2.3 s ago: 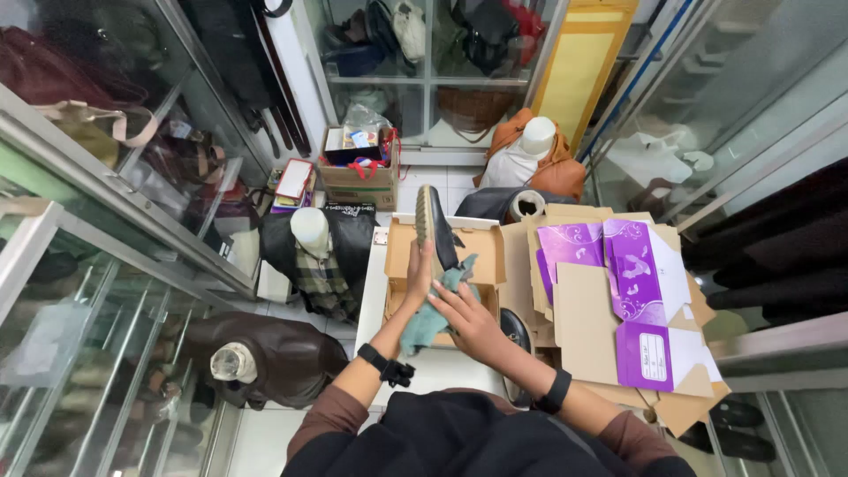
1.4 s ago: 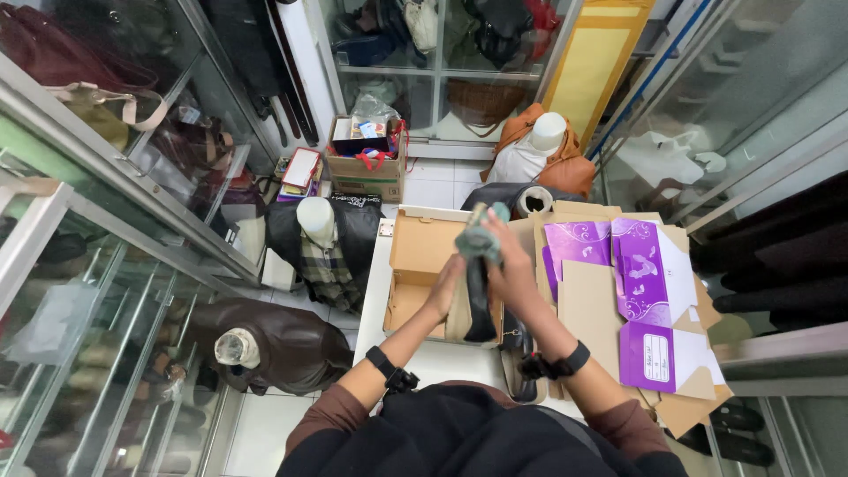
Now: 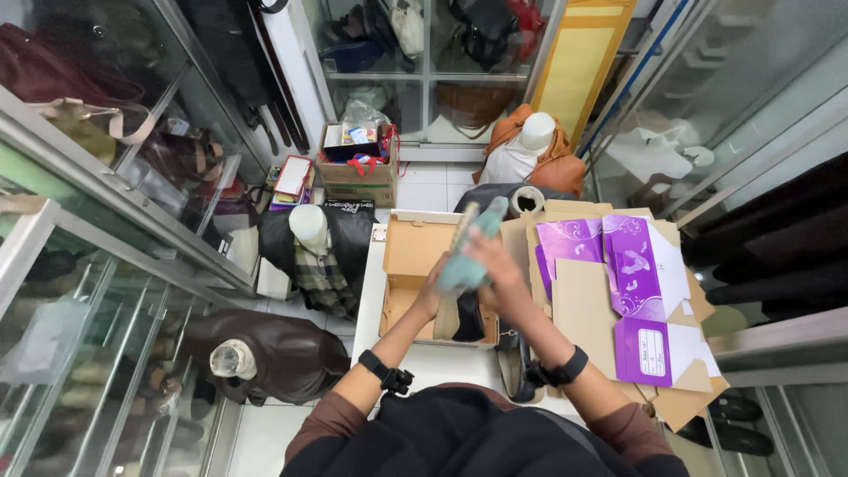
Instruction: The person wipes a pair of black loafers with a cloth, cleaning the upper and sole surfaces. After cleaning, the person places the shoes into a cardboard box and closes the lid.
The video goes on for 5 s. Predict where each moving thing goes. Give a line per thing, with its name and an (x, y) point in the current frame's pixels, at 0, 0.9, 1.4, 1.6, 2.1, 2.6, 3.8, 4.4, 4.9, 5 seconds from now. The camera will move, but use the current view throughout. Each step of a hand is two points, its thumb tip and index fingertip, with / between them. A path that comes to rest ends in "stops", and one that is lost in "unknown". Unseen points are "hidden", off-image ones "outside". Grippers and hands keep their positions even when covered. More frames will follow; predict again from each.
black loafer with gold buckle: (464, 285) (456, 286) (475, 272) (456, 268) (454, 277) (450, 270) (456, 272) (458, 285) stops
teal cleaning cloth: (468, 256) (477, 231) (472, 235) (444, 272) (446, 269) (448, 263) (441, 259) (455, 248) (463, 228) (459, 227)
left hand: (440, 268)/(462, 254) (445, 265)/(451, 254) (452, 258)/(463, 253) (431, 250)/(461, 251) (430, 254)/(462, 255) (417, 248)/(453, 249) (425, 247)/(459, 242) (432, 257)/(451, 249) (433, 250)/(458, 246) (429, 249)/(460, 245)
right hand: (479, 275)/(466, 248) (480, 247)/(478, 214) (481, 252)/(473, 219) (467, 298)/(441, 270) (462, 294)/(439, 267) (474, 280)/(443, 253) (462, 288)/(433, 261) (474, 269)/(452, 236) (474, 247)/(463, 212) (468, 251)/(460, 215)

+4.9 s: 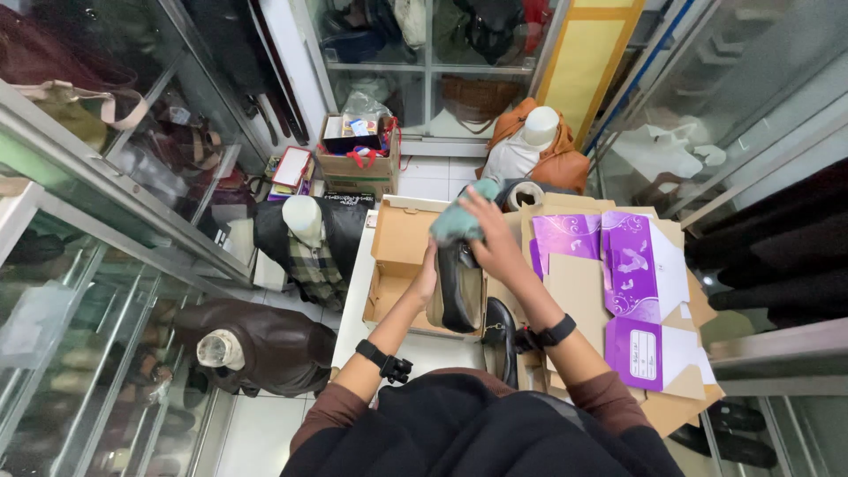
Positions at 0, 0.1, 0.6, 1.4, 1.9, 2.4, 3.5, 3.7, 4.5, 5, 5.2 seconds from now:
black loafer with gold buckle: (457, 272) (454, 270) (450, 270) (454, 282) (449, 275) (455, 276) (450, 273) (432, 255) (438, 252) (422, 236) (426, 230)
teal cleaning cloth: (460, 216) (456, 215) (441, 234) (458, 227) (446, 234) (454, 238) (460, 232) (449, 265) (456, 278) (446, 275) (442, 272)
left hand: (431, 239)/(457, 236) (427, 237)/(458, 235) (425, 250)/(437, 240) (430, 253)/(454, 254) (419, 252)/(440, 245) (440, 261)/(443, 247) (416, 248)/(445, 244) (399, 237)/(440, 233) (404, 232)/(442, 228) (386, 234)/(414, 219) (394, 226)/(426, 218)
right hand: (471, 236)/(461, 199) (464, 240)/(457, 202) (455, 259)/(433, 229) (471, 246)/(461, 207) (462, 257)/(442, 222) (469, 260)/(451, 225) (468, 251)/(463, 216) (455, 274)/(445, 246) (459, 276)/(459, 243) (447, 291)/(448, 254) (453, 285)/(442, 257)

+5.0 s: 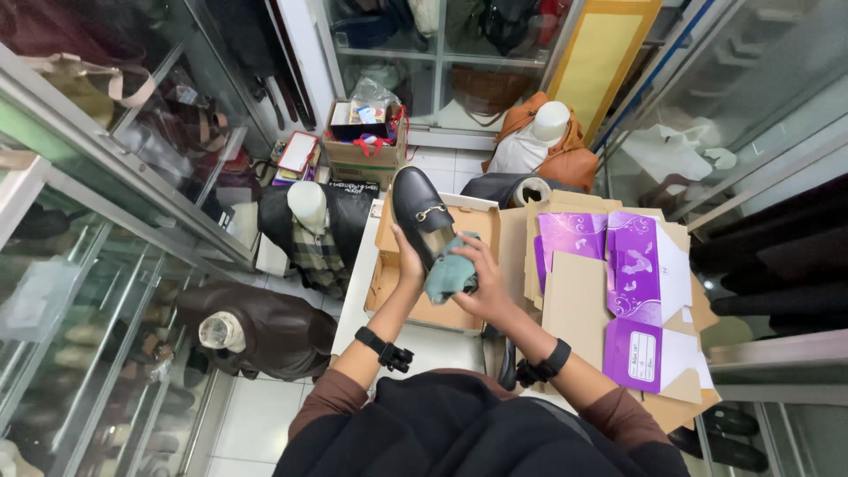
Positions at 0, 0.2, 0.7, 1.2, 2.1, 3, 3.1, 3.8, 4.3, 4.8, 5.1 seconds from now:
black loafer with gold buckle: (428, 229) (432, 223) (432, 234) (434, 229) (437, 231) (446, 262) (457, 272) (443, 258) (440, 248) (439, 250) (455, 264)
teal cleaning cloth: (452, 270) (447, 267) (447, 280) (446, 278) (451, 279) (449, 270) (461, 240) (445, 258) (441, 254) (442, 264) (453, 240)
left hand: (391, 226)/(420, 211) (400, 218)/(432, 211) (420, 225)/(451, 225) (423, 220)/(454, 227) (420, 221)/(440, 219) (440, 238)/(442, 227) (456, 256)/(452, 234) (436, 233)/(436, 225) (433, 223)/(440, 217) (428, 223)/(438, 225) (454, 251)/(452, 232)
right hand: (453, 287)/(455, 249) (458, 280)/(449, 251) (445, 299)/(440, 266) (465, 298)/(440, 257) (456, 297)/(439, 281) (463, 287)/(450, 242) (469, 263)/(471, 215) (459, 283)/(444, 236) (456, 279)/(440, 231) (458, 287)/(439, 240) (463, 259)/(460, 212)

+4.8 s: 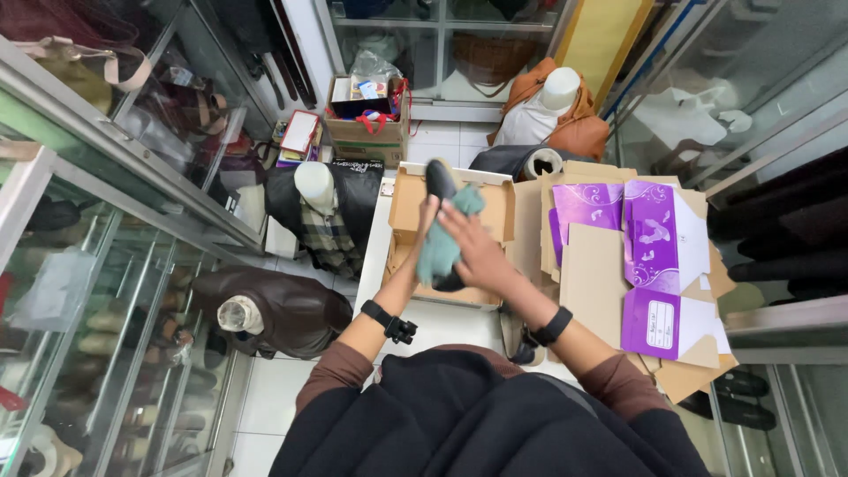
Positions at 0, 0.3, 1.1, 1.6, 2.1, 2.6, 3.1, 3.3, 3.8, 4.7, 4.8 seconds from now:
black loafer with gold buckle: (443, 225) (459, 239) (419, 225) (431, 237) (421, 236) (416, 233) (414, 235) (425, 240) (431, 239) (417, 235) (429, 238)
teal cleaning cloth: (445, 238) (456, 214) (468, 254) (457, 281) (461, 277) (452, 269) (452, 274) (451, 252) (453, 243) (453, 252) (456, 241)
left hand: (430, 198)/(441, 199) (457, 226)/(455, 207) (381, 203)/(430, 194) (441, 226)/(431, 200) (426, 220)/(409, 202) (417, 216)/(405, 205) (418, 218)/(403, 206) (430, 226)/(419, 211) (431, 222)/(425, 209) (417, 218)/(407, 204) (429, 224)/(419, 206)
right hand: (462, 261)/(442, 215) (466, 233)/(462, 184) (470, 269)/(465, 235) (473, 290)/(448, 274) (478, 295)/(454, 273) (472, 283)/(445, 269) (467, 291)/(450, 274) (461, 268)/(448, 244) (464, 259)/(452, 237) (463, 271)/(453, 249) (463, 260)/(453, 236)

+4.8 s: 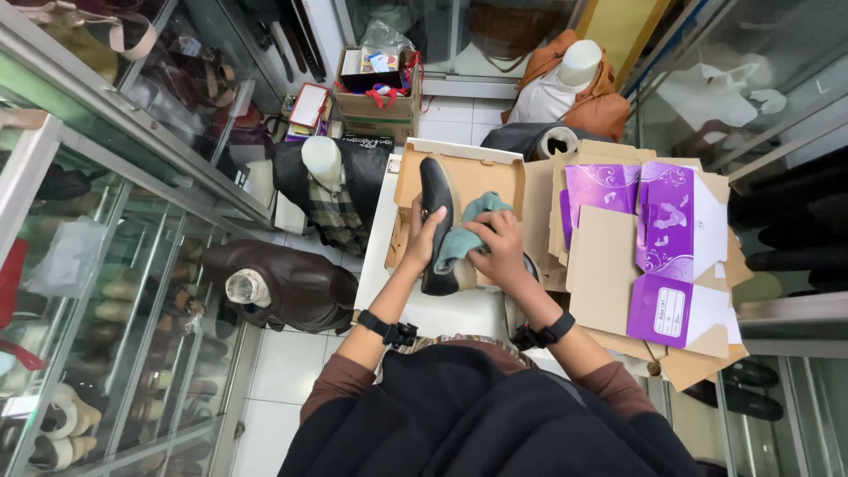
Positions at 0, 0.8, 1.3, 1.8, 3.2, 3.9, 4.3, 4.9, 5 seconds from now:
black loafer with gold buckle: (440, 225) (420, 216) (421, 216) (427, 220) (456, 246) (458, 254) (464, 249) (431, 219) (436, 222)
teal cleaning cloth: (468, 232) (459, 261) (457, 252) (460, 248) (475, 200) (484, 194) (494, 205) (478, 256) (472, 248)
left hand: (440, 211)/(431, 191) (423, 201)/(407, 180) (423, 201)/(407, 181) (430, 202)/(421, 187) (468, 262)/(448, 204) (470, 263)/(468, 206) (469, 274)/(463, 213) (411, 194)/(424, 185) (422, 199)/(439, 197)
right hand: (475, 251)/(465, 226) (472, 275)/(459, 256) (468, 264)/(454, 245) (471, 257)/(460, 239) (489, 213)/(478, 186) (497, 200)/(491, 172) (482, 241)/(486, 210) (473, 264)/(467, 237) (469, 256)/(466, 218)

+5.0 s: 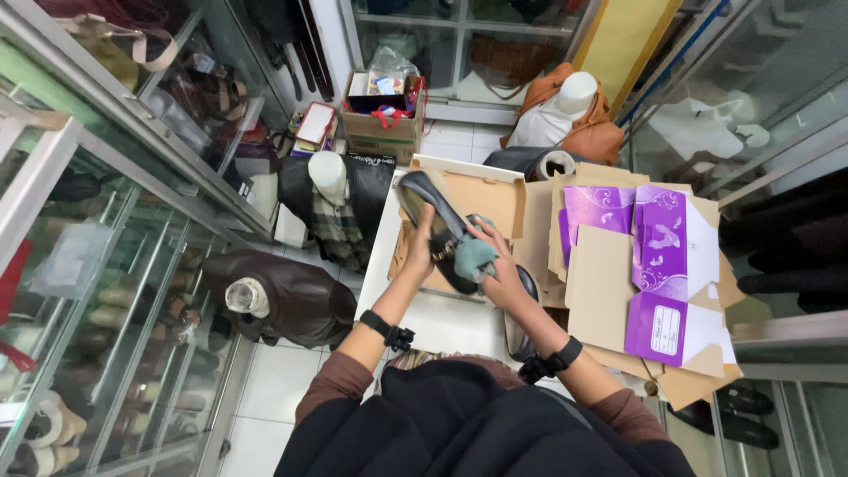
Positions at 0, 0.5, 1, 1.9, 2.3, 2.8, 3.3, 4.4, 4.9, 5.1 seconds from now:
black loafer with gold buckle: (439, 232) (440, 234) (479, 279) (463, 264) (438, 206) (469, 236) (422, 197) (390, 221) (446, 252) (453, 243)
teal cleaning cloth: (474, 256) (464, 257) (506, 192) (504, 206) (482, 239) (501, 215) (478, 242) (440, 318) stops
left hand: (426, 208)/(442, 208) (407, 204)/(434, 200) (483, 247)/(488, 229) (434, 241)/(452, 246) (413, 205)/(453, 199) (439, 217)/(474, 216) (386, 192)/(423, 183) (360, 216)/(380, 205) (418, 248)/(432, 247) (425, 294)/(417, 258)
right hand: (471, 264)/(469, 226) (483, 276)/(465, 223) (511, 211)/(518, 164) (492, 250)/(492, 214) (473, 253)/(498, 221) (501, 217)/(506, 183) (482, 249)/(471, 230) (450, 328)/(440, 304) (464, 262)/(452, 266) (460, 253)/(469, 231)

